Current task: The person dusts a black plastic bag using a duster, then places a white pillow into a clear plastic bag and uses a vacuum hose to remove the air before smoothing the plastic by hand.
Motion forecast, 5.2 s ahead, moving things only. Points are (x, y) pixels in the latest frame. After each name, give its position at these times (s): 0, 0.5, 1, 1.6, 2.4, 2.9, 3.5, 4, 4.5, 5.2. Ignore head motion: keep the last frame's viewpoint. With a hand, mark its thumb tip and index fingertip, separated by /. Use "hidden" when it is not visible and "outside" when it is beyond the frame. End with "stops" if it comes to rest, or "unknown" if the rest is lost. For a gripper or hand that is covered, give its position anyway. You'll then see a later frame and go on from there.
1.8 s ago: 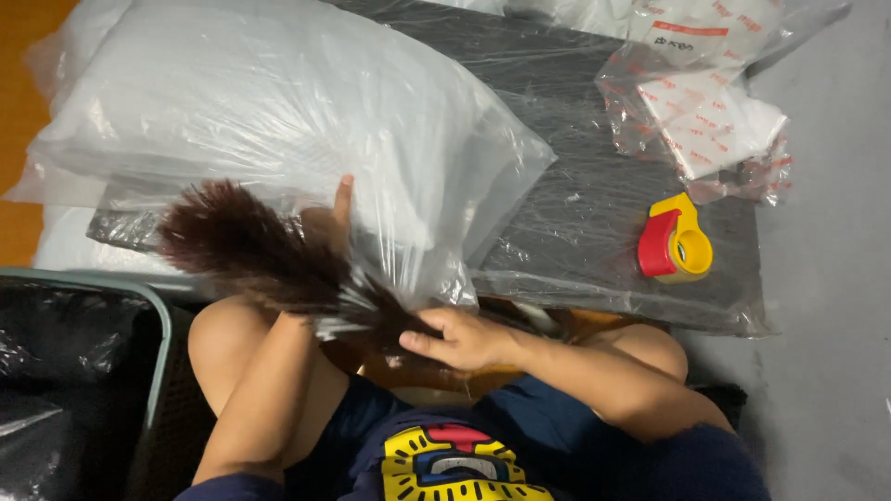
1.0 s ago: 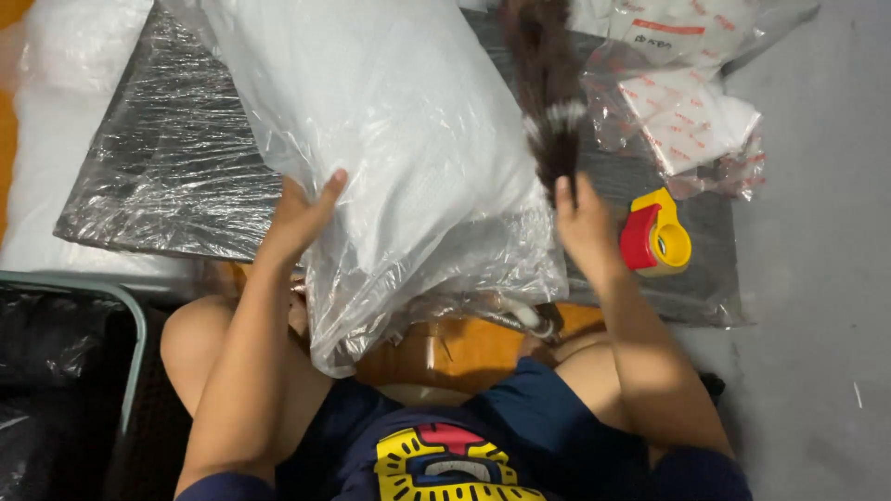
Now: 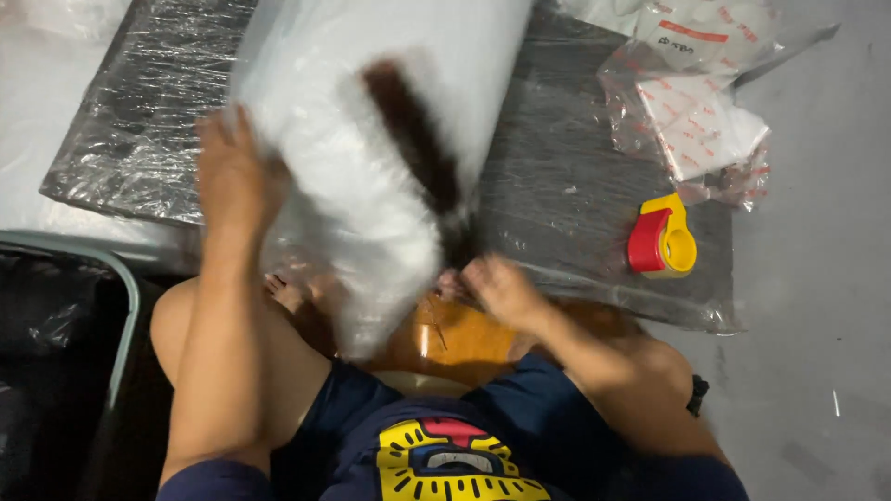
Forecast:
brown feather duster: (425, 156) (546, 85) (665, 94) (697, 217) (691, 206) stops
white pillow in clear plastic bag: (376, 118) (327, 114) (336, 136) (339, 146) (444, 124) (450, 127) (451, 129) (456, 136) (447, 143) (446, 154)
left hand: (291, 174)/(246, 110) (430, 230)/(371, 145) (254, 126)/(170, 89) (259, 115)/(194, 122) (399, 174)/(360, 120) (335, 167)/(323, 159) (340, 144)/(313, 110) (394, 255)/(385, 193) (400, 217)/(393, 181) (498, 273)/(501, 252)
right hand: (479, 267)/(478, 268) (542, 175)/(540, 185) (661, 160)/(664, 162) (709, 218)/(760, 220) (566, 159)/(583, 152) (488, 245)/(484, 227) (525, 219)/(523, 205) (635, 197)/(639, 196) (533, 284)/(552, 290) (505, 282)/(518, 265)

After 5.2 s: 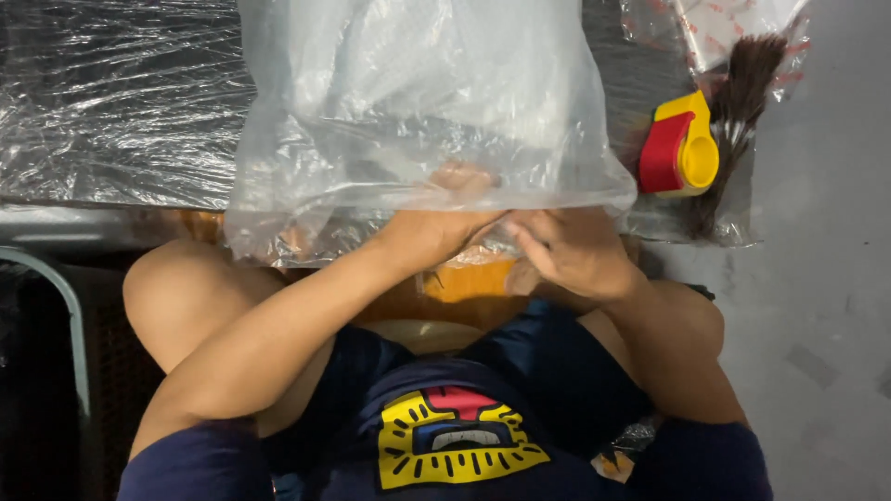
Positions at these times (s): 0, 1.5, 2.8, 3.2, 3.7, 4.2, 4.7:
left hand: (499, 226)/(501, 202) (488, 226)/(493, 192) (505, 227)/(501, 213) (497, 235)/(499, 220) (497, 242)/(509, 233) (529, 241)/(526, 203) (530, 219)/(533, 193)
right hand: (508, 238)/(522, 216) (538, 289)/(546, 265) (535, 251)/(557, 247) (543, 245)/(566, 240) (531, 239)/(561, 233) (526, 236)/(558, 223) (531, 230)/(539, 237)

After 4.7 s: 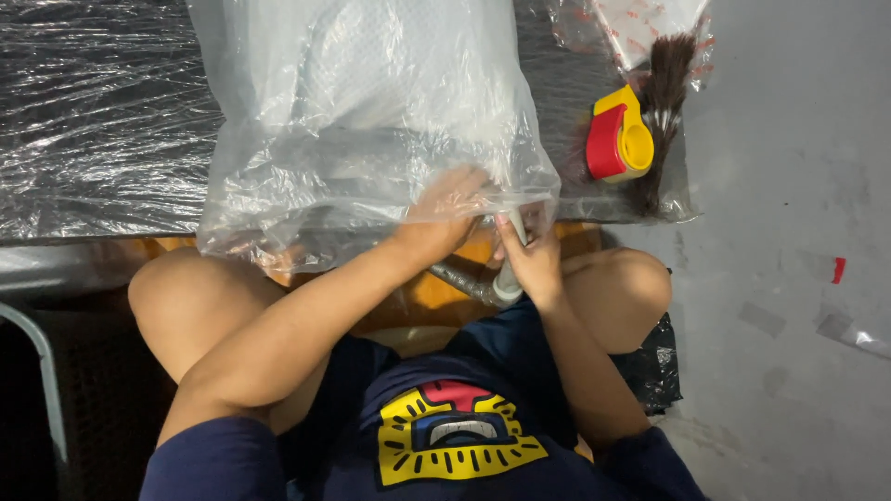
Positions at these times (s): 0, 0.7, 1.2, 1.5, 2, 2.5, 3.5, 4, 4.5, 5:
white pillow in clear plastic bag: (370, 90) (372, 85) (379, 79) (375, 79) (371, 72) (365, 72) (362, 75) (369, 77) (370, 80) (376, 76)
left hand: (493, 208)/(494, 183) (510, 201)/(510, 193) (501, 217)/(495, 186) (444, 193)/(432, 202) (467, 169)/(447, 166) (481, 193)/(464, 192) (506, 184)/(476, 187) (503, 204)/(487, 210) (509, 194)/(484, 222) (501, 196)/(502, 200)
right hand: (496, 218)/(504, 225) (506, 211)/(511, 200) (505, 200)/(517, 173) (507, 198)/(521, 183) (482, 206)/(505, 196) (487, 211)/(515, 192) (495, 235)/(517, 228) (501, 236)/(521, 226) (547, 259)/(538, 254) (497, 136)/(519, 143)

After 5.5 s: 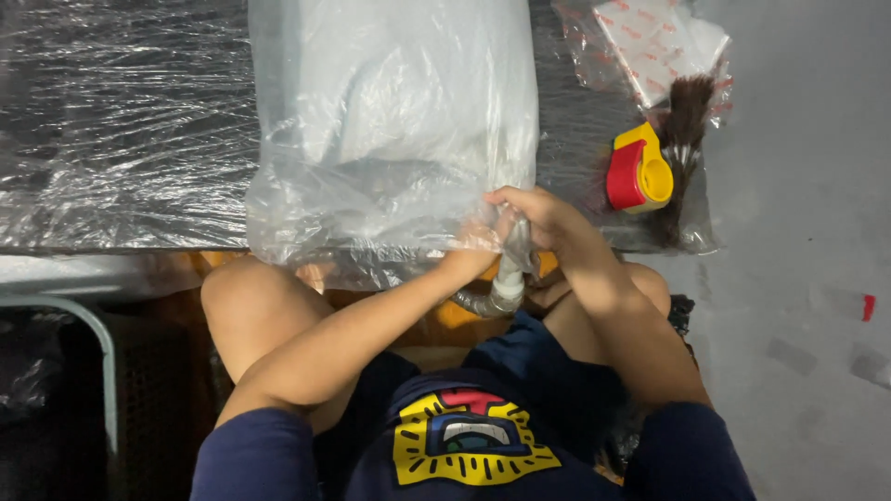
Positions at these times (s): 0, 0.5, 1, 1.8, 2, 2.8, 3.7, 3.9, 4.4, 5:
vacuum hose with white nozzle: (510, 273) (503, 288) (512, 279) (503, 276) (500, 274) stops
left hand: (510, 235)/(498, 238) (510, 260)/(491, 252) (505, 279)/(501, 217) (496, 272)/(484, 229) (418, 179)/(361, 138) (372, 188)/(350, 192) (413, 301)/(418, 280) (397, 288)/(391, 257) (378, 250)/(377, 243) (401, 161)/(402, 174)
right hand: (496, 204)/(502, 208) (472, 204)/(481, 191) (477, 206)/(490, 191) (472, 206)/(488, 192) (476, 206)/(480, 195) (454, 204)/(470, 178) (456, 204)/(470, 175) (457, 201)/(470, 174) (456, 200)/(471, 172) (458, 198)/(469, 179)

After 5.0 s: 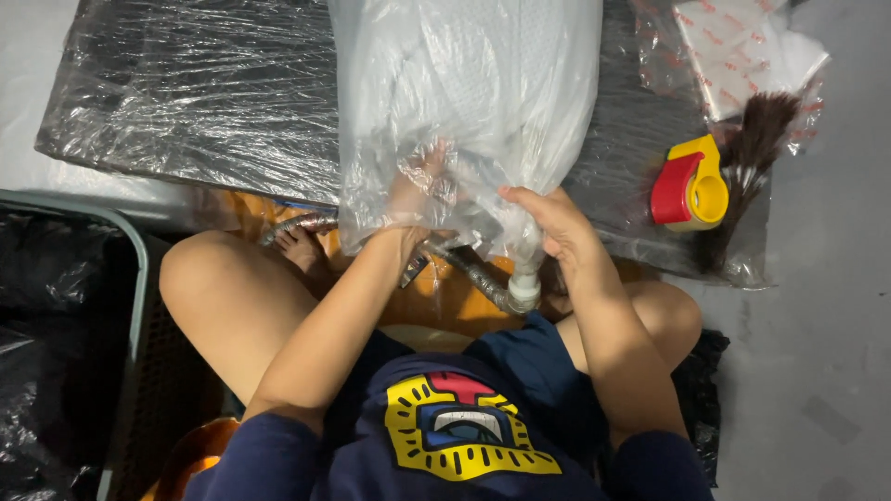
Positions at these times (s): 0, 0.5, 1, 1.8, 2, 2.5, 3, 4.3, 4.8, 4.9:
left hand: (448, 146)/(448, 159) (422, 149)/(434, 171) (475, 191)/(474, 190) (470, 169)/(465, 168) (494, 192)/(481, 183) (497, 189)/(490, 181) (338, 155)/(339, 159) (474, 225)/(477, 241) (494, 233)/(501, 265) (496, 235)/(502, 271)
right hand: (501, 194)/(517, 176) (499, 194)/(517, 176) (503, 186)/(523, 179) (502, 190)/(517, 179) (502, 191)/(517, 178) (490, 184)/(511, 167) (493, 190)/(521, 174) (494, 189)/(522, 174) (481, 197)/(510, 180) (484, 200)/(509, 182)

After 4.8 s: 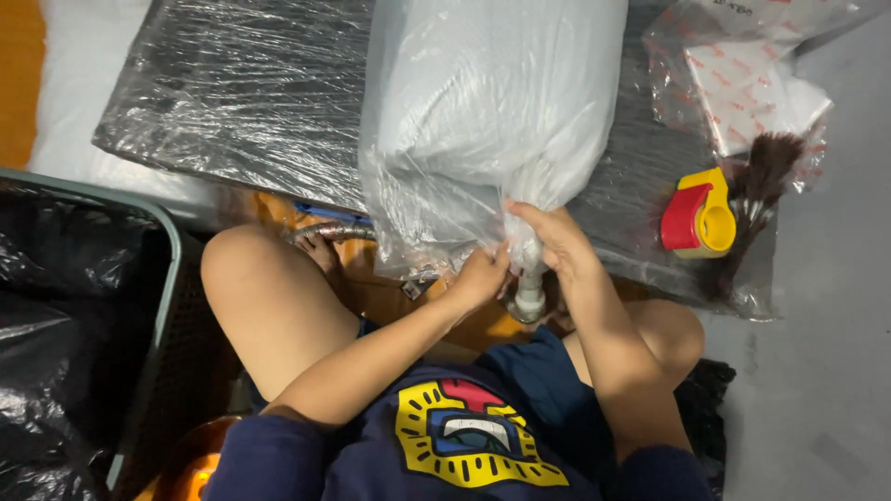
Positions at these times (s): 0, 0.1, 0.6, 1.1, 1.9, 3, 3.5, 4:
white pillow in clear plastic bag: (490, 111) (494, 108) (489, 117) (497, 112) (503, 104) (519, 76) stops
vacuum hose with white nozzle: (529, 288) (531, 287) (529, 286) (527, 286) (517, 294) (515, 292) (510, 291) (501, 294)
left hand: (509, 245)/(513, 277) (511, 247)/(515, 282) (406, 177)/(338, 165) (445, 210)/(438, 213) (490, 205)/(484, 210) (494, 247)/(481, 238) (481, 259)/(472, 242) (489, 143)/(413, 80)
right hand: (500, 207)/(527, 195) (502, 211)/(527, 197) (501, 207)/(532, 195) (500, 208)/(528, 195) (490, 187)/(517, 187) (457, 211)/(489, 200) (449, 213)/(478, 202) (461, 209)/(487, 194)

